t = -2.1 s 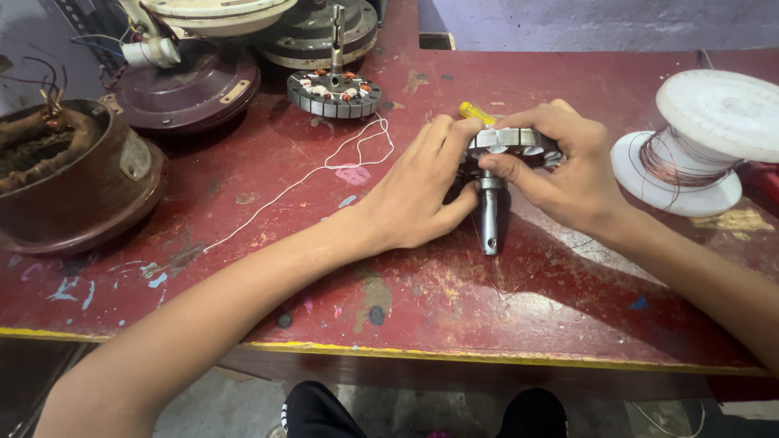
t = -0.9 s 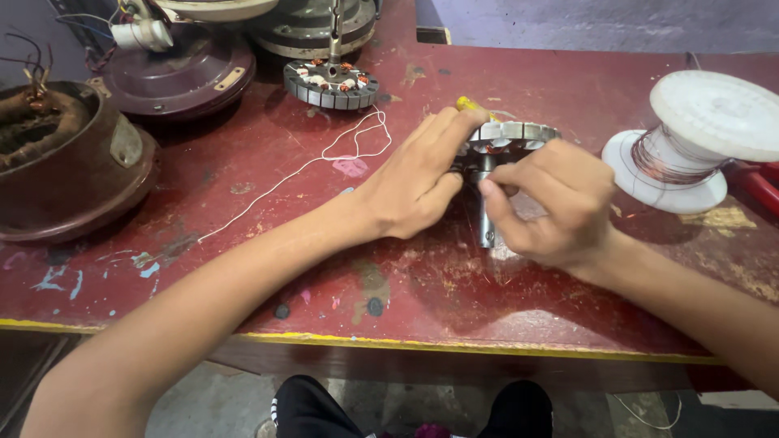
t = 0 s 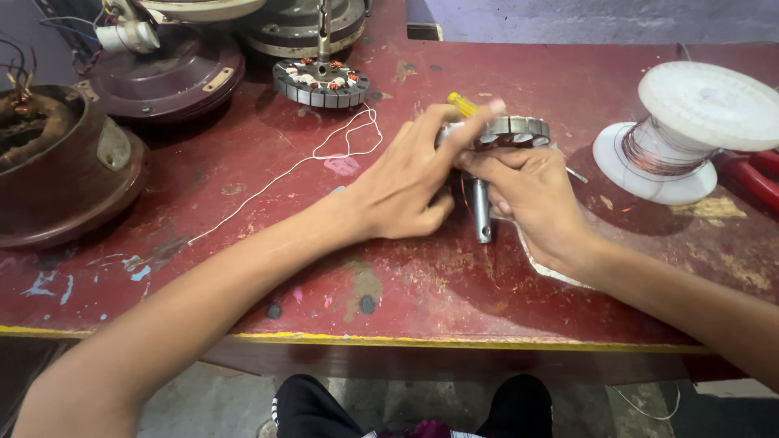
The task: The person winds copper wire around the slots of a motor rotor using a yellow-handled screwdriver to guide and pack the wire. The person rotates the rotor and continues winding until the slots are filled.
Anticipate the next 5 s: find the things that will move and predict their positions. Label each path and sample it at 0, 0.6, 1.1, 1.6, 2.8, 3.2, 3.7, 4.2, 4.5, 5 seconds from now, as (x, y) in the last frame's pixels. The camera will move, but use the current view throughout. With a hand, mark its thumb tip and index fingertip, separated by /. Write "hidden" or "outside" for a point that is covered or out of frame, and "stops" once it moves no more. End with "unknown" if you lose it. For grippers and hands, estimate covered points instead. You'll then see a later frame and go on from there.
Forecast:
thin copper wire: (464, 183) (471, 184) (551, 146) (613, 107) (601, 110) (606, 100) (499, 160) (586, 98) (616, 90) (601, 95)
left hand: (441, 196)/(490, 104) (448, 191)/(482, 150) (451, 200)/(485, 154) (453, 203)/(480, 158) (459, 204)/(483, 155) (479, 176)/(486, 152) (483, 172)/(479, 156) (490, 172)/(490, 159) (491, 173)/(493, 156) (479, 176)/(496, 150)
right hand: (476, 161)/(466, 170) (482, 179)/(475, 186) (573, 159)/(571, 146) (646, 63)/(652, 51) (645, 47)/(662, 34) (481, 177)/(500, 160) (518, 146)/(518, 144) (621, 73)/(620, 75) (644, 55)/(644, 59) (669, 42)/(670, 39)

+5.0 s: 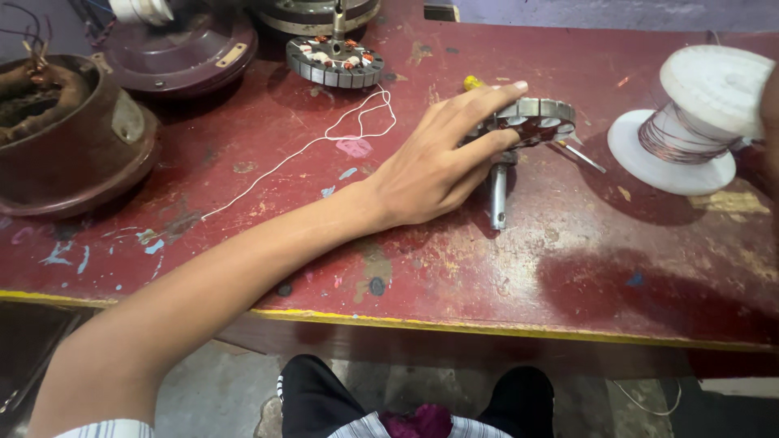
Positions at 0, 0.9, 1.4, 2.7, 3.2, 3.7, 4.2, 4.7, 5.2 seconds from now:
thin copper wire: (622, 83) (577, 118) (576, 104) (571, 88) (561, 93) (527, 79) (524, 92) (518, 92) (557, 57)
left hand: (491, 163)/(510, 136) (484, 181)/(519, 129) (488, 183)/(522, 125) (482, 185)/(524, 125) (485, 184)/(527, 120) (489, 186)/(539, 121) (482, 179)/(525, 126) (477, 181)/(514, 135) (477, 189)/(518, 136)
right hand: (698, 28)/(699, 24) (593, 114)/(594, 122) (597, 100)/(595, 107) (579, 96)/(592, 89) (586, 87)/(570, 83) (533, 73)/(530, 62) (535, 90)/(524, 82) (528, 89)/(545, 72) (614, 47)/(616, 44)

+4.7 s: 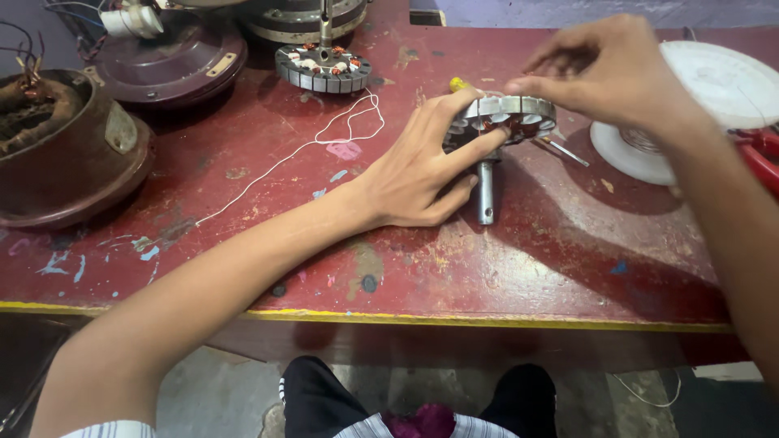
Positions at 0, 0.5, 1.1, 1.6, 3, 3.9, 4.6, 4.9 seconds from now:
thin copper wire: (504, 92) (540, 57) (485, 137) (488, 150) (474, 177) (468, 200) stops
left hand: (468, 180)/(501, 133) (468, 188)/(504, 135) (474, 179)/(478, 91) (473, 166)/(492, 89) (493, 151)/(484, 103) (484, 147)/(481, 106) stops
right hand: (514, 89)/(530, 72) (594, 45)/(596, 43) (502, 145)/(507, 144) (489, 159)/(503, 165) (474, 192)/(483, 198) (467, 232)/(486, 232) (471, 236)/(492, 238) (473, 242)/(498, 244)

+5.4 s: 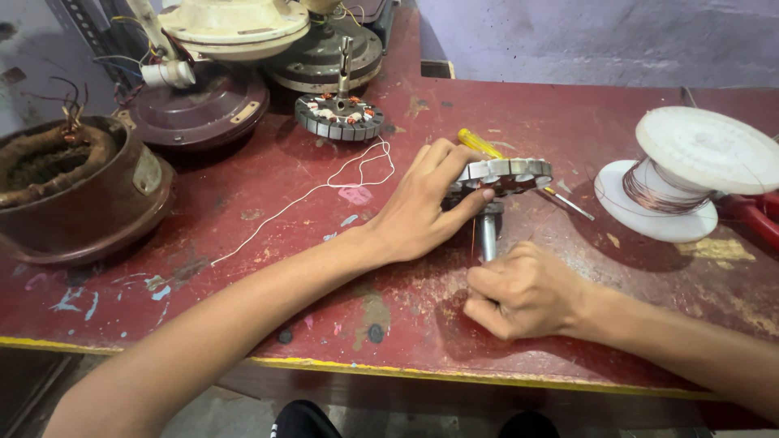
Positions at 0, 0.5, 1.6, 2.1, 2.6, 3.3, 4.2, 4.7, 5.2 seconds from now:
thin copper wire: (473, 241) (483, 234) (482, 194) (482, 192) (482, 193) (524, 240) stops
left hand: (488, 196)/(483, 163) (477, 210)/(482, 163) (478, 218)/(483, 159) stops
right hand: (475, 296)/(501, 298) (448, 298)/(473, 284) (497, 183)/(507, 156) (494, 185)/(505, 155) (492, 184)/(503, 152) (491, 180)/(503, 153) (512, 186)/(512, 151) (513, 180)/(516, 157) (523, 179)/(534, 158)

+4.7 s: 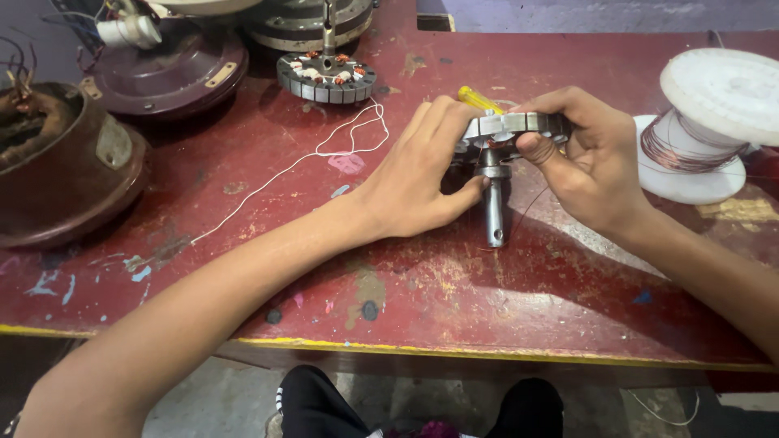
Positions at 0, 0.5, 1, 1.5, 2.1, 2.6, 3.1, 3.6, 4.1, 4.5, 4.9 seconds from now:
right hand: (517, 143)/(520, 118) (529, 142)/(540, 118) (564, 144)/(561, 98) (540, 146)/(545, 121) (543, 151)/(548, 135) (537, 144)/(545, 116) (562, 145)/(548, 112) (539, 160)/(545, 140) (534, 163)/(542, 138) (535, 157)/(543, 138) (531, 169)/(535, 138)

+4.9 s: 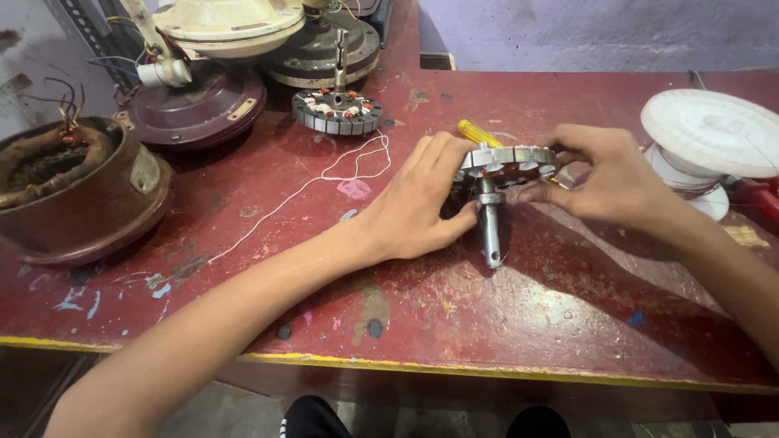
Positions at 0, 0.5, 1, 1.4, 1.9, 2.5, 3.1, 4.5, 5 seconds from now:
right hand: (530, 196)/(533, 166) (528, 192)/(521, 173) (529, 192)/(526, 171) (532, 190)/(524, 165) (528, 197)/(532, 174) (538, 186)/(533, 176) (541, 187)/(539, 171) (518, 196)/(510, 173) (514, 194)/(510, 173)

